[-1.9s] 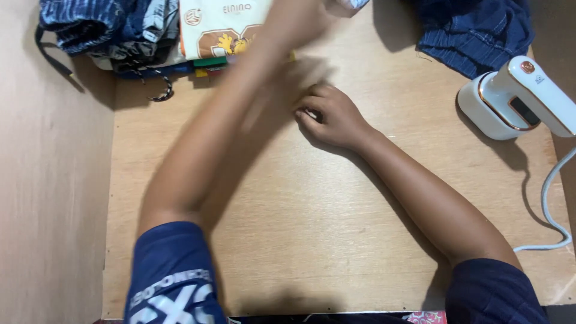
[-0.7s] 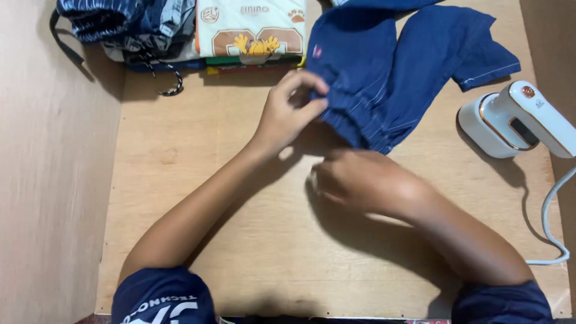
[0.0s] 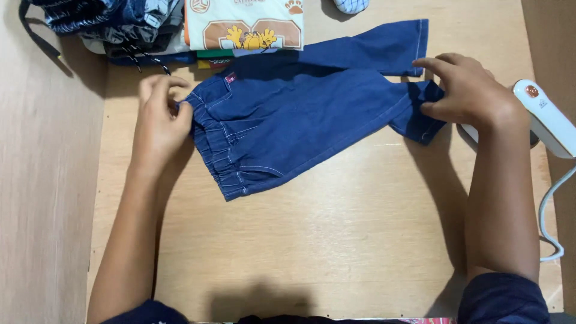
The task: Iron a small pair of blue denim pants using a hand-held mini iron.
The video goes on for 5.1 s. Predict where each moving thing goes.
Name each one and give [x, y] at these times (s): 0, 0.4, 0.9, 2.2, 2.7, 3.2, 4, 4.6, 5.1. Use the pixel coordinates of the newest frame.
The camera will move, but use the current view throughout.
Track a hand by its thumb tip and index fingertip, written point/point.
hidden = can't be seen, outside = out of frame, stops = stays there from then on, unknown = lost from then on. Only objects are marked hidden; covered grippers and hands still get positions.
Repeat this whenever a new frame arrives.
small blue denim pants: [311, 106] [315, 107] [311, 131] [308, 151] [309, 151] [307, 150] [309, 161] stops
white hand-held mini iron: [533, 112] [533, 112] [533, 112] [533, 112] [533, 112] [533, 112] [533, 112] [533, 112] [500, 122]
left hand: [197, 111]/[201, 102] [261, 182]/[241, 146] [209, 201]/[200, 150] [196, 159]/[174, 115] [199, 155]/[175, 118] [194, 147]/[155, 108] [198, 168]/[169, 120] [199, 165]/[170, 122] [193, 153]/[155, 106]
right hand: [428, 107]/[419, 61] [442, 130]/[432, 85] [461, 171]/[446, 136] [477, 51]/[481, 27] [394, 125]/[387, 105] [428, 154]/[416, 137] [429, 163]/[430, 148] [457, 163]/[460, 138] [515, 129]/[524, 119]

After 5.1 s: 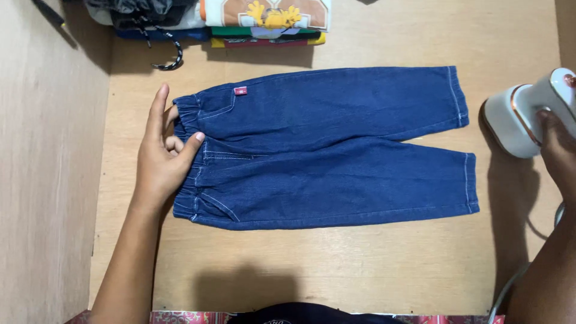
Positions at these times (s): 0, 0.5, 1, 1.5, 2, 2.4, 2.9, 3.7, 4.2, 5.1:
white hand-held mini iron: [531, 112] [295, 99] [294, 82] [396, 78] [449, 66] [448, 56] [476, 60] [515, 14] [394, 54] [321, 66]
left hand: [201, 137]/[162, 85] [225, 156]/[180, 89] [225, 159]/[188, 92] [215, 142]/[193, 96] [289, 143]/[281, 93] [289, 147]/[279, 94] [289, 148]/[279, 94] [290, 148]/[278, 94] [288, 147]/[277, 94] [289, 148]/[270, 86]
right hand: [541, 121]/[551, 110] [325, 106]/[323, 55] [307, 116]/[294, 45] [389, 112]/[414, 39] [417, 112]/[456, 53] [426, 109]/[468, 59] [455, 105]/[493, 57] [467, 75]/[513, 11] [374, 105]/[389, 31] [318, 106]/[311, 32]

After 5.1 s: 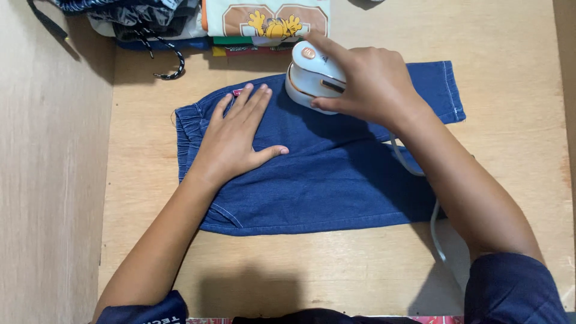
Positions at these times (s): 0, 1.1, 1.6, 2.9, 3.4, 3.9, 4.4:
white hand-held mini iron: [317, 76] [325, 99] [404, 100] [294, 118] [336, 100] [416, 86] [448, 78]
left hand: [288, 153]/[267, 91] [289, 154]/[259, 86] [289, 156]/[264, 89] [287, 157]/[259, 79] [287, 158]/[251, 72] [288, 159]/[259, 77] [290, 159]/[264, 80]
right hand: [317, 110]/[308, 36] [328, 125]/[318, 55] [397, 127]/[414, 56] [300, 147]/[282, 79] [337, 133]/[328, 69] [405, 119]/[441, 71] [432, 108]/[475, 61]

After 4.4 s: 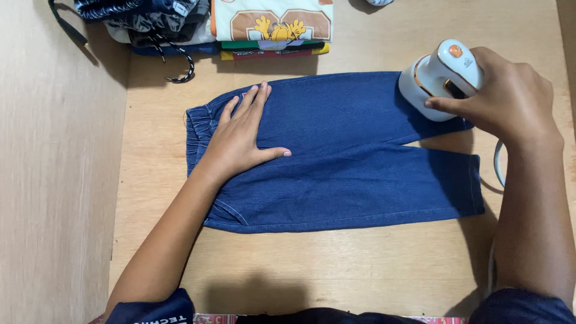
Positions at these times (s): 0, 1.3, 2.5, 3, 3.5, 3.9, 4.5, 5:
white hand-held mini iron: [441, 81] [401, 84] [385, 95] [443, 93] [366, 121] [286, 133] [236, 143] [223, 143]
left hand: [290, 161]/[265, 85] [290, 160]/[265, 86] [371, 97]/[369, 68] [426, 93]/[420, 63] [353, 129]/[346, 95] [280, 151]/[273, 120] [228, 160]/[217, 131] [211, 156]/[199, 125]
right hand: [426, 110]/[467, 65] [405, 109]/[422, 46] [429, 134]/[435, 80] [458, 104]/[455, 65] [452, 98]/[442, 78] [451, 98]/[441, 79] [443, 100]/[436, 82] unknown

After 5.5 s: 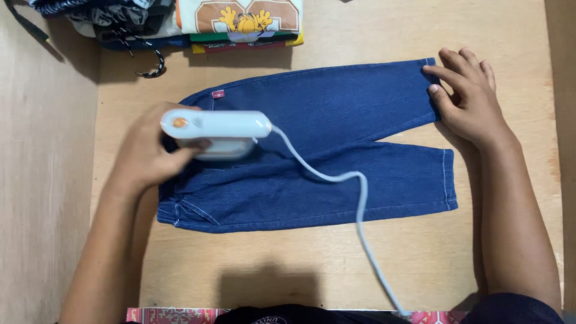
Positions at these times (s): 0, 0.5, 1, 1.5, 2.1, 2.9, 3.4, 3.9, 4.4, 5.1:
white hand-held mini iron: [218, 131] [226, 108] [230, 83] [214, 88] [308, 103] [341, 77] [376, 82] [384, 106] [374, 92] [413, 74]
left hand: [199, 144]/[189, 112] [216, 121]/[203, 93] [225, 97]/[210, 69] [211, 105]/[200, 70] [288, 111]/[278, 73] [327, 95]/[321, 63] [360, 97]/[352, 61] [327, 155]/[324, 93] [308, 162]/[299, 100] [310, 167]/[301, 102]
right hand: [432, 90]/[423, 72] [433, 88]/[424, 70] [435, 87]/[426, 69] [436, 88]/[427, 68] [437, 88]/[428, 68] [440, 88]/[429, 69] [441, 88]/[432, 68] [448, 89]/[446, 67] [368, 123]/[368, 54] [401, 109]/[422, 31]

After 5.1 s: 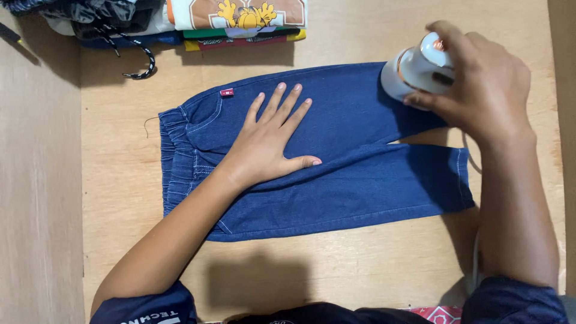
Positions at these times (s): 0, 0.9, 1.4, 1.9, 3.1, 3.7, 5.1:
small blue denim pants: [313, 151] [313, 151] [313, 151] [313, 151] [313, 151] [313, 151] [307, 114]
white hand-held mini iron: [421, 70] [238, 92] [274, 125] [350, 100] [482, 79] [520, 76] [520, 76]
left hand: [319, 166]/[307, 100] [226, 120]/[210, 79] [216, 112]/[210, 82] [215, 111]/[210, 81] [217, 112]/[213, 82] [209, 163]/[211, 147] [134, 118]/[146, 121]
right hand: [409, 105]/[432, 27] [249, 121]/[221, 48] [287, 143]/[258, 84] [352, 137]/[346, 78] [464, 105]/[500, 52] [453, 142]/[467, 126] [455, 63]/[488, 31]

